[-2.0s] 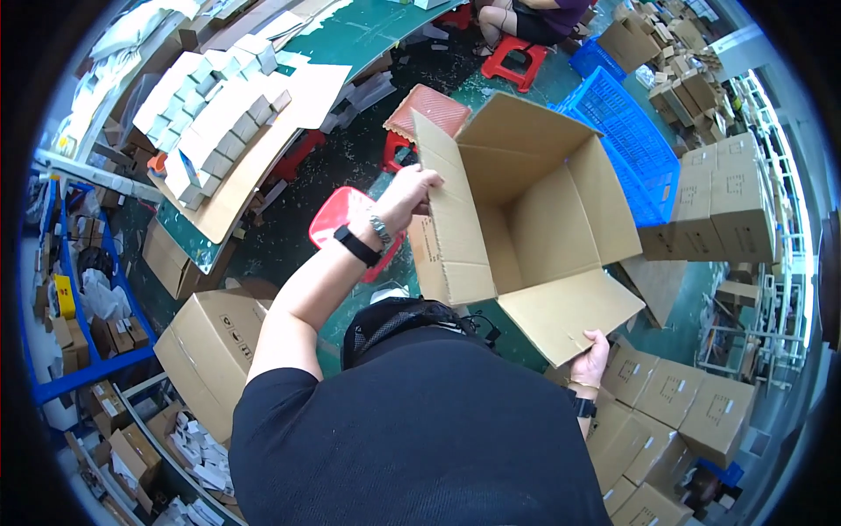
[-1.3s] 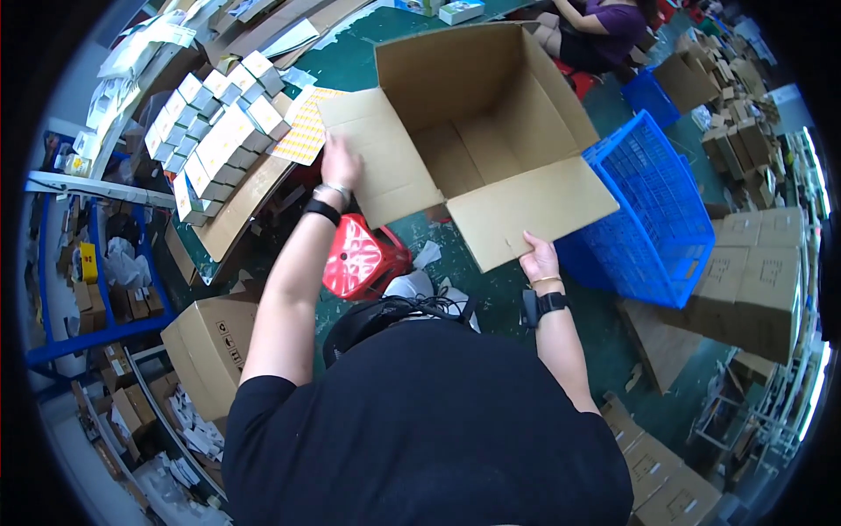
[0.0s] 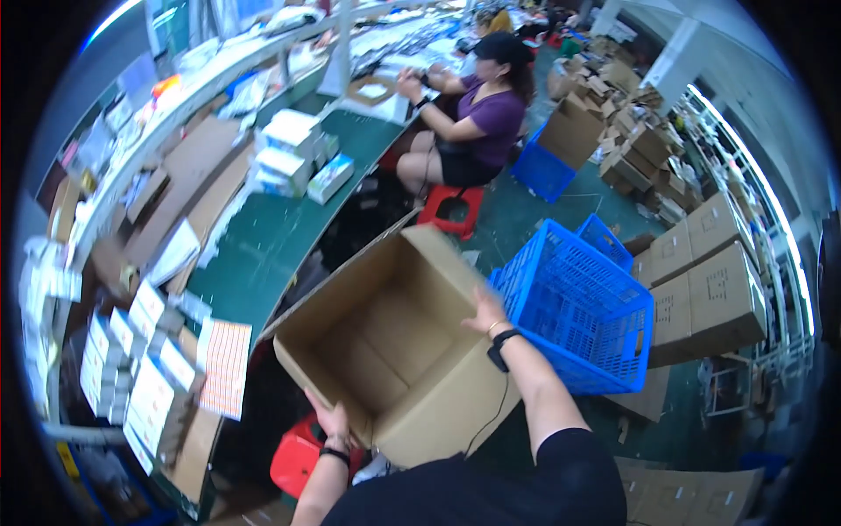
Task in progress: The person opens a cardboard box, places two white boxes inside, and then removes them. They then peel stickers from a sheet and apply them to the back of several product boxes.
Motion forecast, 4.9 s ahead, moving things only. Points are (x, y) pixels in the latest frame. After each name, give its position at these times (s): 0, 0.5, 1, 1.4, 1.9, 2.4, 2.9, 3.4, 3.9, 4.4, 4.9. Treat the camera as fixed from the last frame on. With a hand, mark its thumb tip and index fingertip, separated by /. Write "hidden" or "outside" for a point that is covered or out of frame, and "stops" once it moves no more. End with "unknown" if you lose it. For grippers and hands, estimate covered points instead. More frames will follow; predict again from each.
large open cardboard box: (394, 342) (379, 346) (385, 346) (376, 326) (372, 325) (366, 313) (334, 352) (337, 352) (313, 370) (311, 379) (314, 385)
left hand: (340, 402)/(307, 387) (300, 355)/(292, 337) (351, 414)/(315, 376) (311, 388)/(304, 364) (301, 373)/(296, 358) (296, 366)/(292, 353) (274, 368)/(270, 352) (239, 390)/(229, 364) (171, 410)/(156, 366) (183, 405)/(173, 378) (182, 397)/(171, 376)
right hand: (460, 323)/(476, 287) (464, 327)/(465, 317) (471, 345)/(476, 336) (462, 350)/(473, 338) (456, 359)/(476, 340) (468, 373)/(483, 355) (442, 393)/(463, 377) (361, 397)/(374, 373) (329, 413)/(328, 388) (317, 408)/(309, 385) (317, 415)/(309, 393)

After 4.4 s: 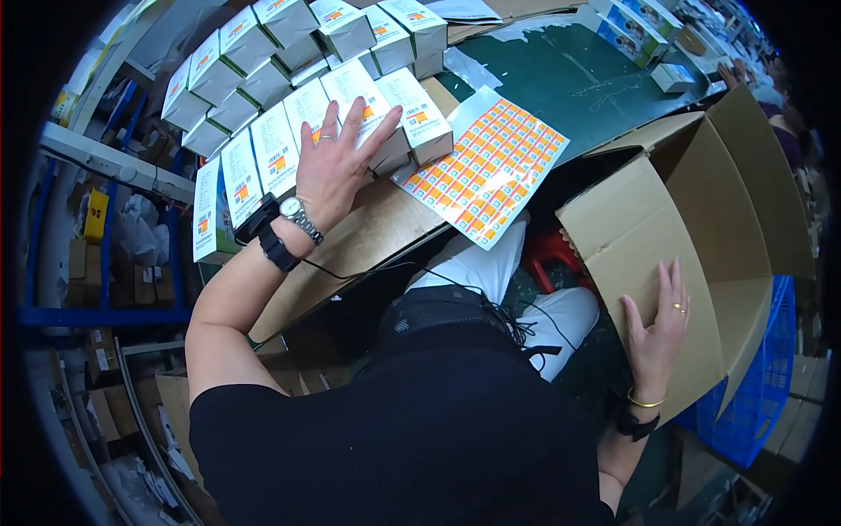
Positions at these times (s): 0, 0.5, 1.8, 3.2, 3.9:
white and blue product box: (361, 105) (372, 102) (358, 125) (651, 161) (772, 276)
white and blue product box: (310, 112) (313, 111) (311, 52) (671, 264) (736, 355)
left hand: (365, 175)/(403, 113) (376, 160)/(407, 106) (312, 85)/(255, 43) (535, 207)/(580, 178) (676, 243)/(678, 223)
right hand: (631, 299)/(664, 262) (624, 307)/(655, 273) (566, 288)/(590, 245) (598, 284)/(698, 229) (772, 354)/(791, 271)

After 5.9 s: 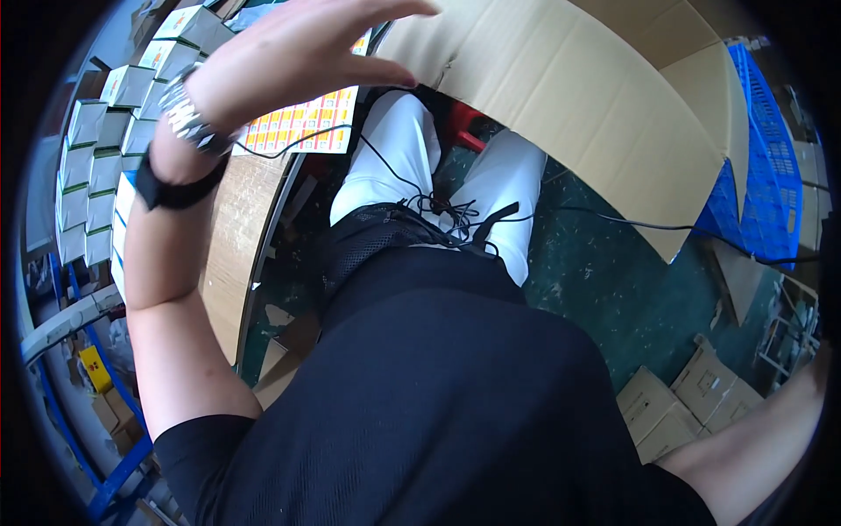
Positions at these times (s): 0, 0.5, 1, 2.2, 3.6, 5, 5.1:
large open cardboard box: (591, 92) (627, 62) (592, 35) (616, 26) (608, 30) (572, 71) (570, 77)
white and blue product box: hidden outside outside (655, 64) (637, 55) (647, 107) (651, 112)
white and blue product box: hidden outside (629, 34) (656, 100) (617, 71) (645, 129) (650, 126)
left hand: (415, 83)/(414, 18) (501, 47)/outside (488, 56)/outside (499, 68)/(522, 14) (478, 52)/(499, 0) (504, 83)/(534, 35) (503, 70)/(527, 36)

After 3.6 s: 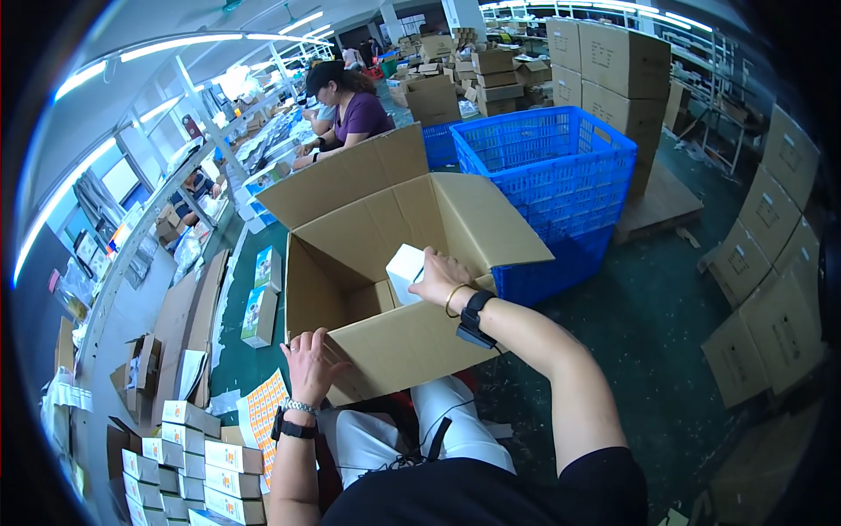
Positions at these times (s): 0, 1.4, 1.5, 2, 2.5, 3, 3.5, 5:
large open cardboard box: (388, 270) (404, 313) (408, 317) (423, 318) (429, 310) (436, 315) (432, 318) (399, 293)
white and blue product box: (406, 267) (389, 279) (392, 275) (373, 232) (321, 252) (327, 273) stops
white and blue product box: (409, 291) (453, 310) (453, 307) (436, 276) (373, 311) (367, 319) (378, 325) (319, 283)
white and blue product box: (259, 316) (259, 316) (259, 316) (259, 316) (259, 316) (259, 316) (259, 316) (352, 322)
left hand: (343, 365)/(323, 331) (351, 381)/(339, 345) (345, 375)/(339, 347) (356, 365)/(362, 361) (340, 363)/(339, 327) (325, 360)/(310, 332) (287, 341)/(273, 332) (313, 345)/(294, 322)
right hand: (412, 289)/(430, 259) (441, 296)/(453, 263) (448, 296)/(462, 263) (429, 260)/(455, 234) (359, 290)/(385, 278) (352, 319)/(375, 302) (371, 315)/(397, 309) (368, 338)/(357, 313)

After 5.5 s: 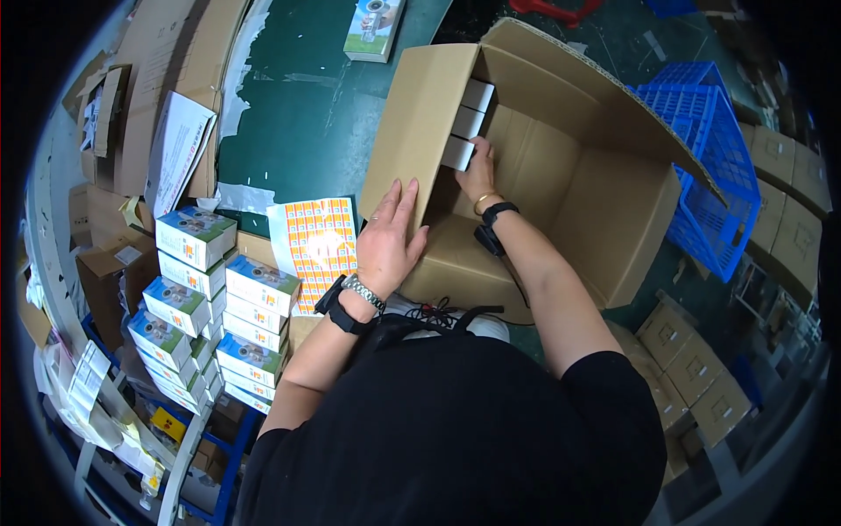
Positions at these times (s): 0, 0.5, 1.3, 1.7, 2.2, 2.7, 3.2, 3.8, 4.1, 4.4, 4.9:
large open cardboard box: (532, 178) (536, 186) (518, 204) (518, 204) (510, 181) (524, 174) (526, 176) (526, 173) (514, 175) (483, 192) (474, 240)
white and blue product box: (457, 154) (463, 175) (427, 223) (310, 158) (322, 66) (322, 66) (322, 66) (322, 66) (322, 66) (322, 66) (321, 111)
white and blue product box: (376, 26) (376, 26) (376, 26) (376, 26) (376, 26) (376, 26) (379, 14) (295, 90) (286, 90) (286, 90) (284, 118)
left hand: (424, 230)/(413, 180) (432, 230)/(418, 181) (392, 238)/(363, 189) (290, 194)/(335, 167) (320, 139)/(332, 136) (374, 69)/(351, 53) (376, 33)/(343, 22) (341, 104)/(297, 98) (364, 85)/(308, 65) (346, 104)/(295, 79) (341, 136)/(292, 104)
right hand: (459, 165)/(472, 137) (466, 189)/(473, 152) (492, 242)/(493, 197) (427, 234)/(420, 219) (424, 251)/(417, 230) (423, 262)/(407, 231) (418, 263)/(403, 233) (421, 259)/(407, 230) (422, 258)/(407, 230) (425, 253)/(407, 224) (428, 239)/(407, 216)

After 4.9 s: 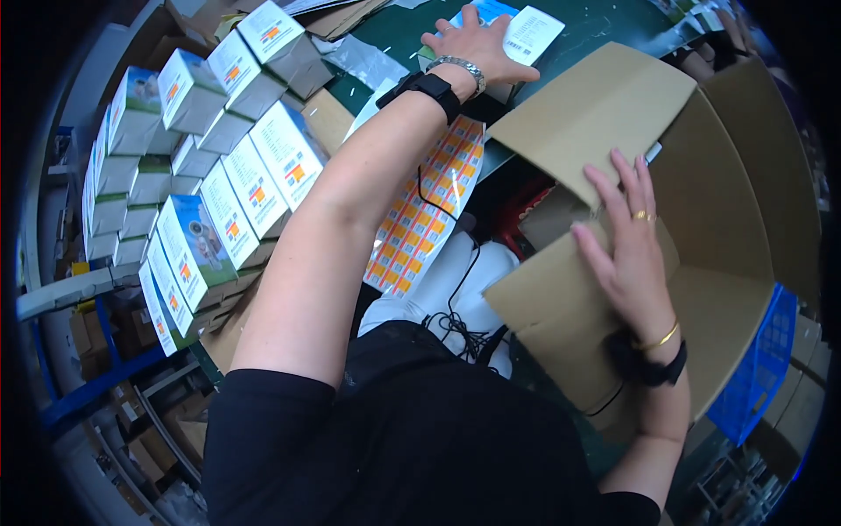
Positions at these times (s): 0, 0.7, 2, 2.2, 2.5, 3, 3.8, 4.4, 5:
large open cardboard box: (650, 250) (632, 311) stops
white and blue product box: (530, 37) (440, 14) (405, 238) (420, 202) (422, 193) (423, 195) (385, 197) (387, 200) (373, 228)
white and blue product box: (484, 20) (400, 75) (368, 189) (380, 180) (364, 188) (379, 167) (282, 181) (325, 254) (331, 210)
orange sticker sheet: (423, 204) (423, 204) (502, 169) (500, 144) (506, 140) (504, 140) (469, 141) (463, 143) (470, 186)
white product box with orange sticker: (292, 147) (292, 147) (292, 147) (292, 147) (292, 147) (292, 147) (292, 147) (292, 147) (317, 124)
left hand: (528, 74)/(503, 15) (416, 22)/outside (320, 217)/(391, 194) (320, 215)/(376, 195) (340, 232)/(343, 189) (348, 220)/(342, 183) (272, 237)/(236, 208) (282, 293)/(334, 287) (321, 256)/(374, 270)
right hand: (586, 227)/(590, 173) (501, 246)/(514, 199) (417, 271)/(434, 229) (417, 237)/(443, 191) (412, 226)/(439, 179) (387, 244)/(424, 186) (384, 251)/(408, 196) (392, 252)/(408, 201) (393, 276)/(399, 238)

